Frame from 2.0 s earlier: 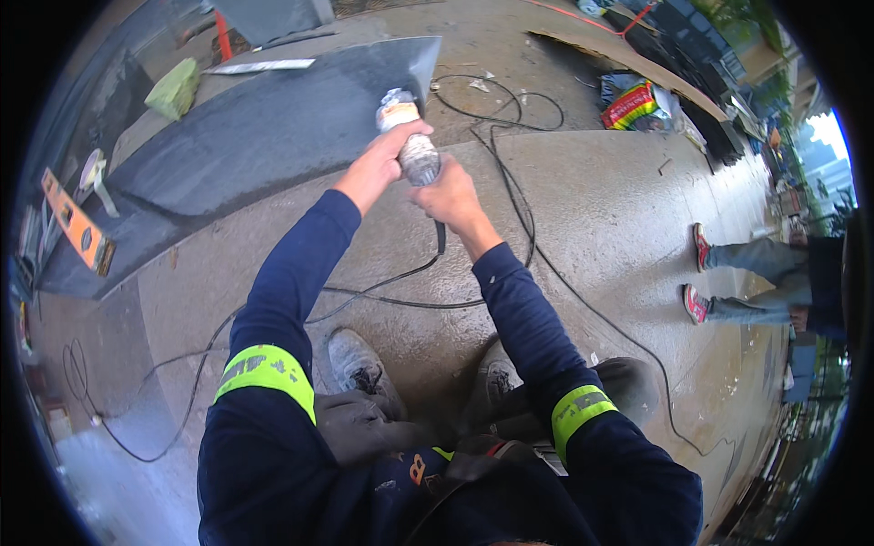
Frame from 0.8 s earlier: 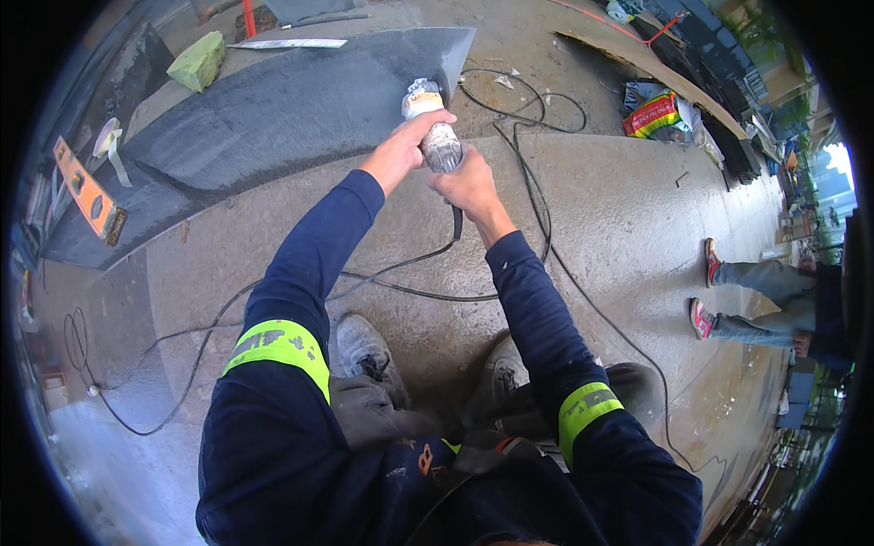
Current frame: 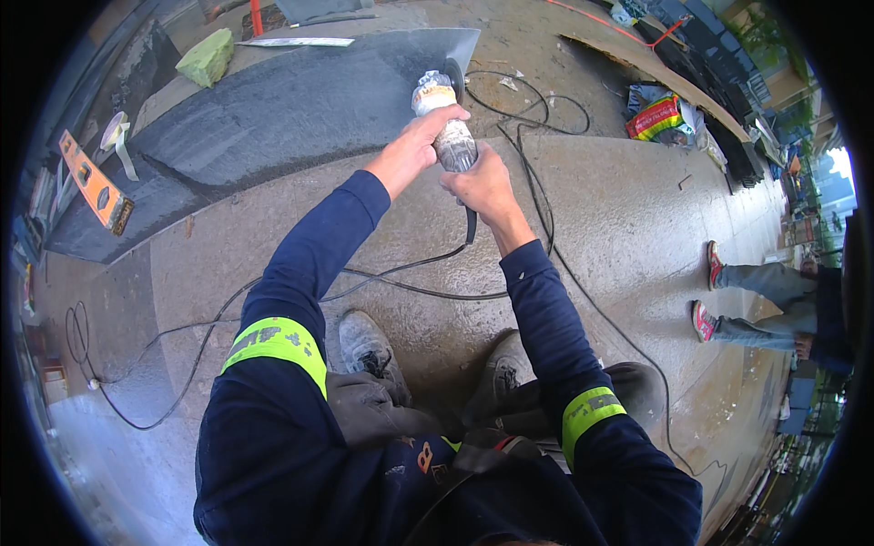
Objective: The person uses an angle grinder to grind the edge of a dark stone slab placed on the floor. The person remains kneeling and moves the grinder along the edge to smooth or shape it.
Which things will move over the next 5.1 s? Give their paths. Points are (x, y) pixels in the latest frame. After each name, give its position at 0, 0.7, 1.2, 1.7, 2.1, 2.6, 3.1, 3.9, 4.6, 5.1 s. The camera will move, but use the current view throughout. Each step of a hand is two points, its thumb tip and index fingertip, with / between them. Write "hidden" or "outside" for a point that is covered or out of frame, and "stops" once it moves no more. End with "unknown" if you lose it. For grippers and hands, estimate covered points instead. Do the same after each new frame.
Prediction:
left hand: (467, 114)/(458, 109) (460, 116)/(451, 112) (463, 113)/(455, 109) (444, 108)/(439, 110) (446, 116)/(444, 115) (460, 115)/(452, 112) (467, 111)/(458, 107) (460, 114)/(452, 110) (470, 109)/(462, 105) (465, 114)/(459, 113)
right hand: (445, 178)/(462, 158) (437, 177)/(457, 159) (445, 176)/(462, 157) (429, 178)/(455, 153) (426, 178)/(452, 152) (439, 177)/(460, 155) stops

